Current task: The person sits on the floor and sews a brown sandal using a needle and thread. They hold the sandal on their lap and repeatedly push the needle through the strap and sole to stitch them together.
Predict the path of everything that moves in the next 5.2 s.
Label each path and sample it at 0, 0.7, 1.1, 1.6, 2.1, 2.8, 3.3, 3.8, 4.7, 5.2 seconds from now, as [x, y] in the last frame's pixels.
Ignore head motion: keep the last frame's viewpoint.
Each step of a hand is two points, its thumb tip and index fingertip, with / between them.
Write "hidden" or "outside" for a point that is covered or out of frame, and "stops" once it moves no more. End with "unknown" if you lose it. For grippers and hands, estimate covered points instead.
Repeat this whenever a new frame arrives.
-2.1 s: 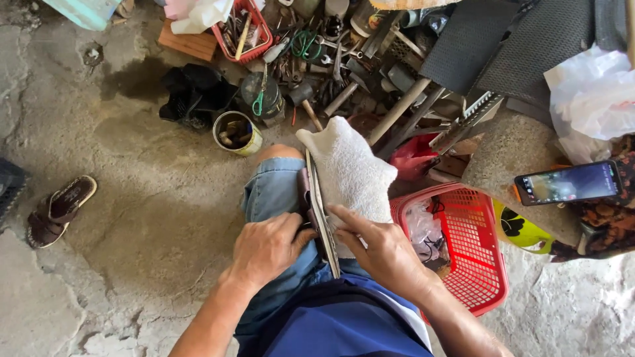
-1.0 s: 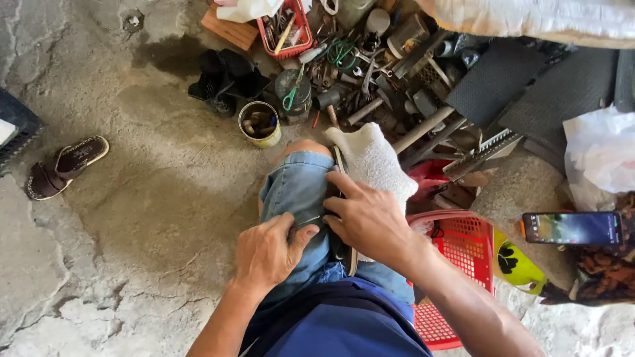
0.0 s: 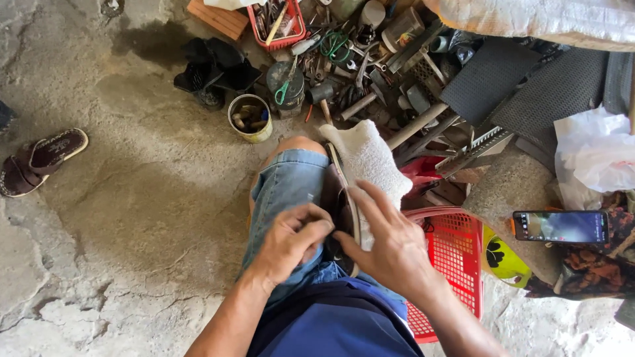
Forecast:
sewing needle awl: [319, 233] [359, 234] [357, 231] [340, 219] [340, 211] [355, 233] [356, 231] [348, 221] [339, 227] [333, 231]
left hand: [329, 225]/[329, 227] [341, 237]/[352, 222] [342, 233]/[345, 227] [339, 223]/[337, 223] [344, 214]/[342, 214] [342, 235]/[342, 228] [347, 230]/[347, 221] [347, 232]/[342, 234] [299, 236]/[301, 210] [323, 237]/[336, 225]
right hand: [341, 235]/[347, 192] [372, 232]/[380, 239] [374, 230]/[379, 239] [374, 230]/[380, 239] [373, 230]/[379, 238] [373, 231]/[377, 236] [373, 230]/[378, 237] [374, 230]/[380, 239] [398, 234]/[408, 220] [387, 264]/[378, 247]

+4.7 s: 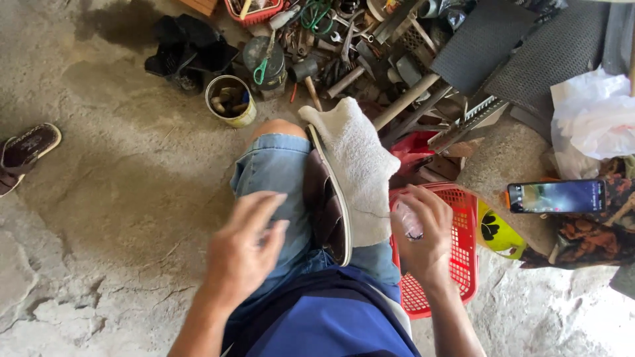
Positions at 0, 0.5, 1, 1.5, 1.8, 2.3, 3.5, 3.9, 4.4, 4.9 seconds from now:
brown sandal: [328, 196] [328, 195] [328, 194] [341, 196] [342, 200] [356, 195] [355, 188] [338, 191] [334, 177] [330, 180]
sewing needle awl: [326, 213] [321, 217] [330, 220] [337, 221] [340, 216] [375, 199] [378, 195] [348, 201] [345, 192] [338, 192]
left hand: [283, 225]/[283, 198] [310, 224]/[324, 211] [321, 224]/[332, 215] [313, 256]/[324, 226] [326, 247]/[333, 217] [356, 218]/[362, 197] [352, 224]/[370, 196] [327, 218]/[339, 200] [327, 209]/[344, 191] [331, 206]/[338, 190]
right hand: [389, 215]/[399, 200] [375, 250]/[365, 232] [340, 266]/[364, 252] [371, 231]/[362, 253] [372, 236]/[364, 257] [407, 221]/[412, 246] [380, 223]/[380, 219] [353, 228]/[365, 227] [354, 216]/[358, 202] [348, 215]/[359, 212]

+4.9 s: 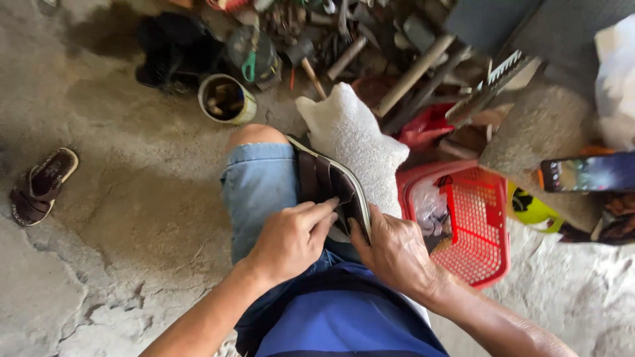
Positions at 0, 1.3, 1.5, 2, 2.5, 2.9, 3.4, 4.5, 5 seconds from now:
brown sandal: [330, 188] [319, 218] [318, 219] [322, 211] [330, 222] [319, 225] [319, 225] [317, 215] [335, 208]
sewing needle awl: [340, 202] [319, 224] [319, 221] [320, 211] [297, 229] [229, 266] [284, 240] [300, 268] [337, 236]
left hand: [333, 219]/[340, 200] [313, 235]/[307, 239] [301, 232]/[297, 244] [304, 223]/[305, 232] [305, 236]/[278, 230] [253, 267]/[224, 278] [298, 253]/[266, 252] [328, 263]/[331, 271] [329, 240]/[326, 228]
right hand: [354, 223]/[365, 219] [352, 236]/[349, 229] [377, 264]/[361, 261] [355, 230]/[348, 201] [355, 235]/[350, 213] [349, 239]/[337, 231] [337, 261]/[328, 245] [332, 255]/[328, 246] [361, 257]/[366, 254]

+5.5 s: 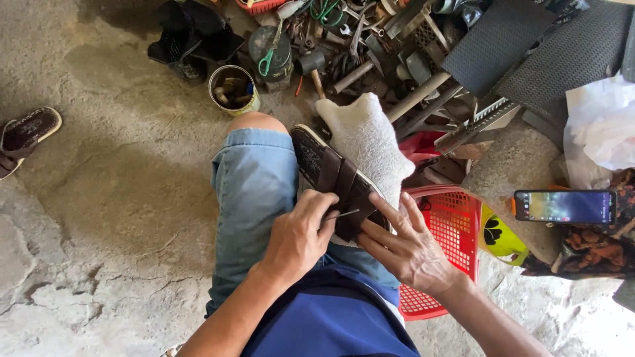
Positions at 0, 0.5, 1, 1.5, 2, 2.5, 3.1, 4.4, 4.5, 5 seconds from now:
sewing needle awl: [343, 214] [350, 213] [283, 211] [294, 236] [317, 241] [341, 247] [358, 246] [367, 206] [370, 205] [373, 200]
left hand: [333, 214]/[333, 207] [343, 213]/[337, 213] [302, 211]/[308, 205] [314, 231]/[325, 235] [318, 238]/[334, 224] [329, 243]/[350, 219] [349, 243]/[366, 218] [350, 240]/[361, 209] [352, 238]/[364, 209] [355, 232]/[368, 204]
right hand: [371, 240]/[361, 239] [360, 231]/[356, 229] [347, 222]/[350, 209] [330, 285]/[333, 260] [394, 234]/[381, 227] [393, 245]/[381, 206] [367, 240]/[369, 242] [393, 230]/[398, 252] [395, 228]/[401, 251] [399, 223]/[403, 244]

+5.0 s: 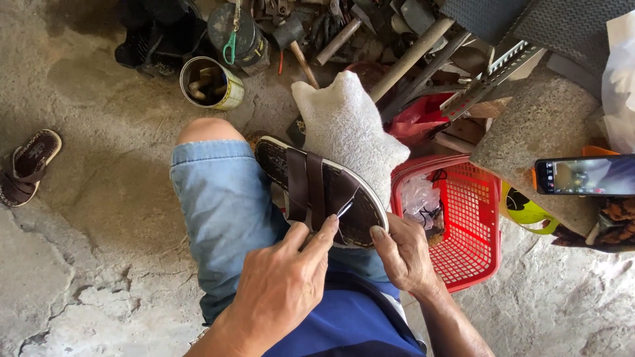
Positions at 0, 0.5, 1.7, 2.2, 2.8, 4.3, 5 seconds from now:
brown sandal: [320, 190] [322, 187] [305, 187] [295, 201] [293, 210] [274, 239] [265, 234]
sewing needle awl: [343, 209] [345, 207] hidden [297, 216] [297, 221] [259, 247] [249, 253]
left hand: [325, 247]/[336, 215] [324, 245]/[338, 213] [307, 222]/[322, 202] [278, 230]/[281, 229] [296, 229]/[281, 232] [273, 268]/[242, 258] [282, 245]/[262, 222]
right hand: [378, 229]/[388, 248] [367, 226]/[380, 239] [326, 227]/[338, 225] [372, 205]/[371, 193] [327, 229]/[321, 214] [278, 255]/[272, 232] [274, 239]/[271, 235]

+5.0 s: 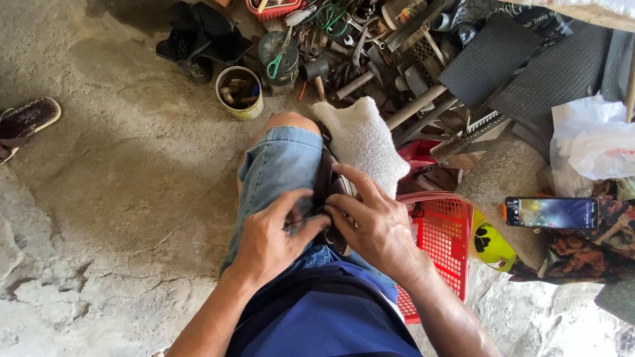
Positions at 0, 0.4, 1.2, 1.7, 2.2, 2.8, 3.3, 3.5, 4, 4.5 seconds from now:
brown sandal: [334, 193] [337, 196] [345, 196] [351, 192] [349, 193] [335, 198] [335, 198] [335, 198] [348, 196] [351, 197]
sewing needle awl: [296, 222] [303, 238] [336, 234] [337, 218] [342, 218] [330, 241] [300, 245] [296, 240] [330, 249] [351, 253]
left hand: [327, 219]/[313, 196] [328, 244]/[322, 246] [321, 209]/[334, 197] [336, 216]/[334, 216] [345, 241]/[342, 245] [332, 251]/[332, 260] [326, 237]/[326, 244] [324, 232]/[325, 240] [341, 246]/[342, 251] [343, 249]/[346, 249]
right hand: [329, 207]/[328, 202] [337, 254]/[360, 195] [338, 259]/[354, 210] [355, 253]/[366, 210] [368, 256]/[374, 217] [403, 220]/[411, 212] [379, 237]/[381, 256] [337, 275]/[364, 212] [364, 239]/[378, 223] [368, 248]/[395, 254]

